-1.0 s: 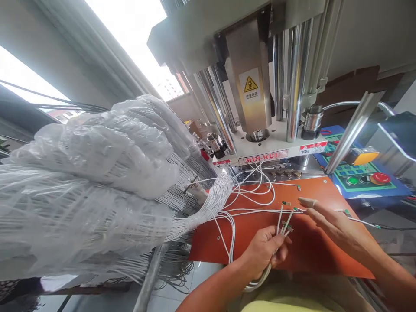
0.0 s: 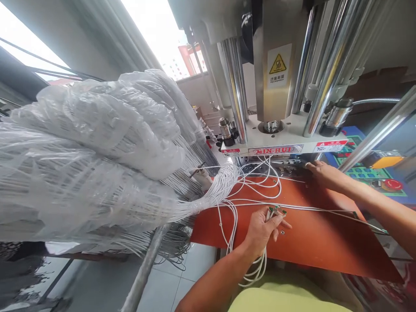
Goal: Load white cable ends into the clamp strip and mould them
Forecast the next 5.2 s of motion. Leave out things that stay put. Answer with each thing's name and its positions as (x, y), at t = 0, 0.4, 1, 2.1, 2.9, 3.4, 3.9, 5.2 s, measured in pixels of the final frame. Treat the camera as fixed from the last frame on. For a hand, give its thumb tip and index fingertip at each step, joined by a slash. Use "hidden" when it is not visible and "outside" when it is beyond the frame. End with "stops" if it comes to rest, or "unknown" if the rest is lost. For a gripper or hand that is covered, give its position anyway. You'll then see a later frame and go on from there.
bunch of white cables with green connector ends: (259, 251) (260, 255) (269, 255) (281, 258) (283, 250) (283, 248) (280, 248) (283, 253)
metal clamp strip: (296, 166) (308, 186) (301, 202) stops
left hand: (283, 214)/(281, 217) (287, 216)/(290, 225) (295, 228)/(302, 228) (308, 225)/(309, 224) (286, 208)/(287, 210) (287, 207)/(289, 212) (294, 215)/(291, 213) (300, 217)/(300, 215)
right hand: (316, 173)/(307, 169) (323, 195)/(323, 196) (317, 227)/(304, 208) (312, 223)/(306, 204) stops

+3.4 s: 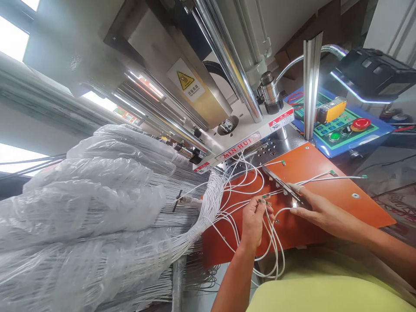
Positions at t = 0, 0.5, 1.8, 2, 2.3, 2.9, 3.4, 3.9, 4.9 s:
left hand: (265, 200)/(271, 203) (274, 204)/(273, 203) (282, 203)/(282, 200) (280, 207)/(288, 203) (277, 208)/(288, 203) (276, 208)/(290, 201) (272, 201)/(269, 199) (269, 195)/(270, 194) (274, 193)/(280, 193)

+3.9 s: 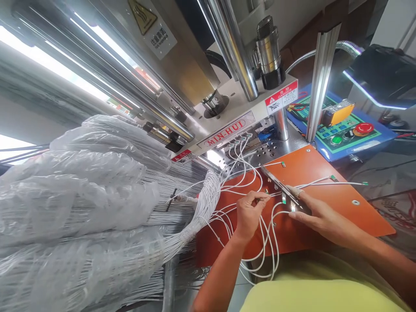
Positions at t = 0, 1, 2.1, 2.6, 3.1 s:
left hand: (269, 198)/(269, 197) (273, 196)/(279, 197) (259, 200)/(256, 194) (254, 195)/(253, 191) (266, 187)/(274, 187)

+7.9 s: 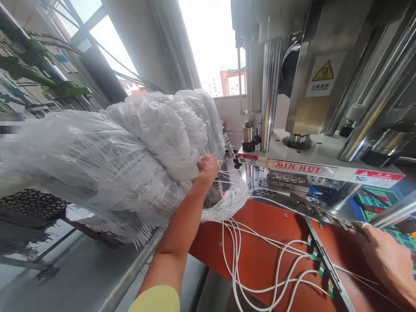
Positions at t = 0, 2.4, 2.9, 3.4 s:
bunch of white cables with green connector ends: (266, 290) (277, 220) (279, 219) (280, 225)
metal clamp strip: (324, 263) hidden hidden (299, 182)
metal clamp strip: (328, 214) (305, 208) hidden hidden
left hand: (223, 153)/(218, 159) (274, 171)/(274, 169) (279, 177)/(281, 173) (291, 184)/(298, 183)

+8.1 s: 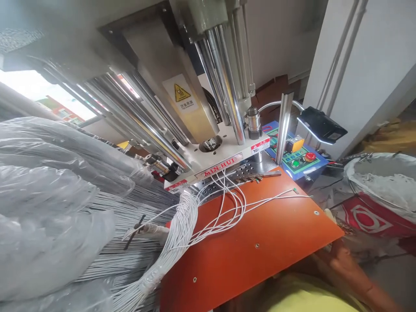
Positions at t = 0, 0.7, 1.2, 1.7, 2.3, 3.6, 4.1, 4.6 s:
metal clamp strip: (257, 178) (246, 175) (249, 173) (256, 175) (243, 180) (265, 183) stops
few white cables with green connector ends: (268, 199) (268, 199) (268, 199) (268, 199) (268, 199) (242, 218) (254, 215) (259, 222)
right hand: (314, 248)/(306, 233) (260, 180)/(254, 178) (264, 177)/(263, 178) (271, 179)/(272, 181) (246, 181)/(234, 177) unknown

